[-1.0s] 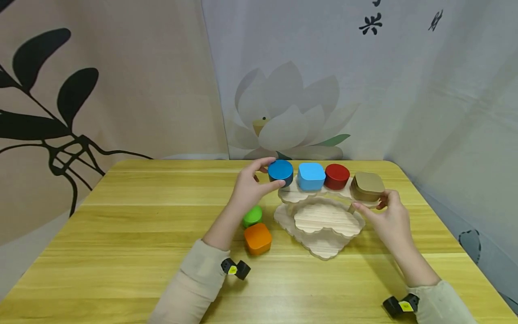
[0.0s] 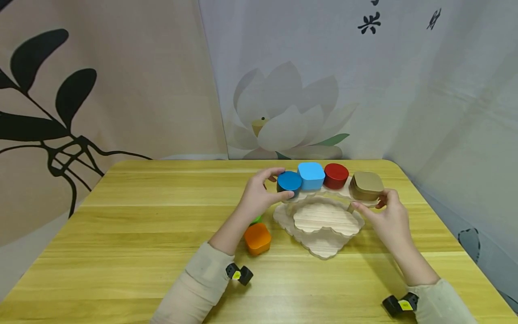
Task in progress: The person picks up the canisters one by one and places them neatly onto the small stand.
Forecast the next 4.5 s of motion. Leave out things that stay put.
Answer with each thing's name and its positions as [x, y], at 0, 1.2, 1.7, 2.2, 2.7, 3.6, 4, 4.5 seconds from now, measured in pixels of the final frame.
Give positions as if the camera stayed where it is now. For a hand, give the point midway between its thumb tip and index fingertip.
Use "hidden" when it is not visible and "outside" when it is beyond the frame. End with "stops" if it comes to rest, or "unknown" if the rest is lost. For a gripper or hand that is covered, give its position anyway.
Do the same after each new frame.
green round canister: [257, 220] [257, 220] [257, 220] [257, 220] [250, 216] [250, 215] [247, 212] [247, 203]
left hand: [285, 180] [257, 188] [242, 198] [239, 208] [242, 212] [242, 211] [240, 207] [239, 200]

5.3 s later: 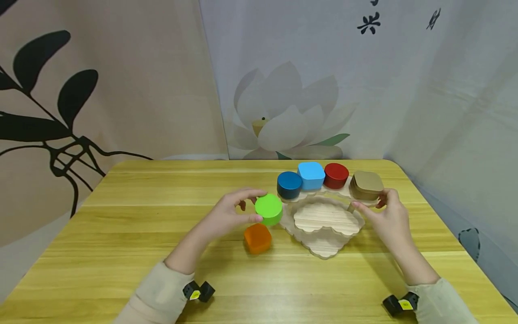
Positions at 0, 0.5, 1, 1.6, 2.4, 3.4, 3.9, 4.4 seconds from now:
green round canister: [269, 209] [297, 217] [316, 220] [335, 212] [345, 215] stops
left hand: [261, 206] [289, 213] [308, 217] [327, 209] [338, 210] [337, 212] [317, 222] [286, 225]

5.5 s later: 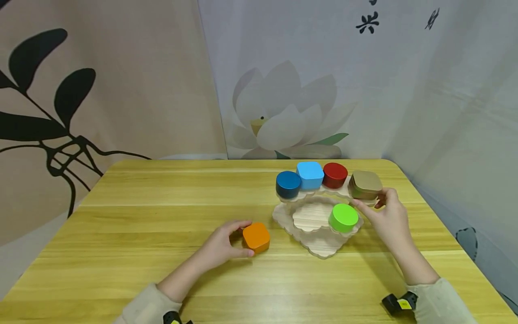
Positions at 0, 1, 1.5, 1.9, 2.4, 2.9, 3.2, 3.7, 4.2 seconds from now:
orange square canister: [257, 238] [265, 238] [281, 232] [293, 223] [303, 219] [306, 216] stops
left hand: [249, 237] [259, 239] [274, 231] [288, 222] [298, 218] [301, 216] stops

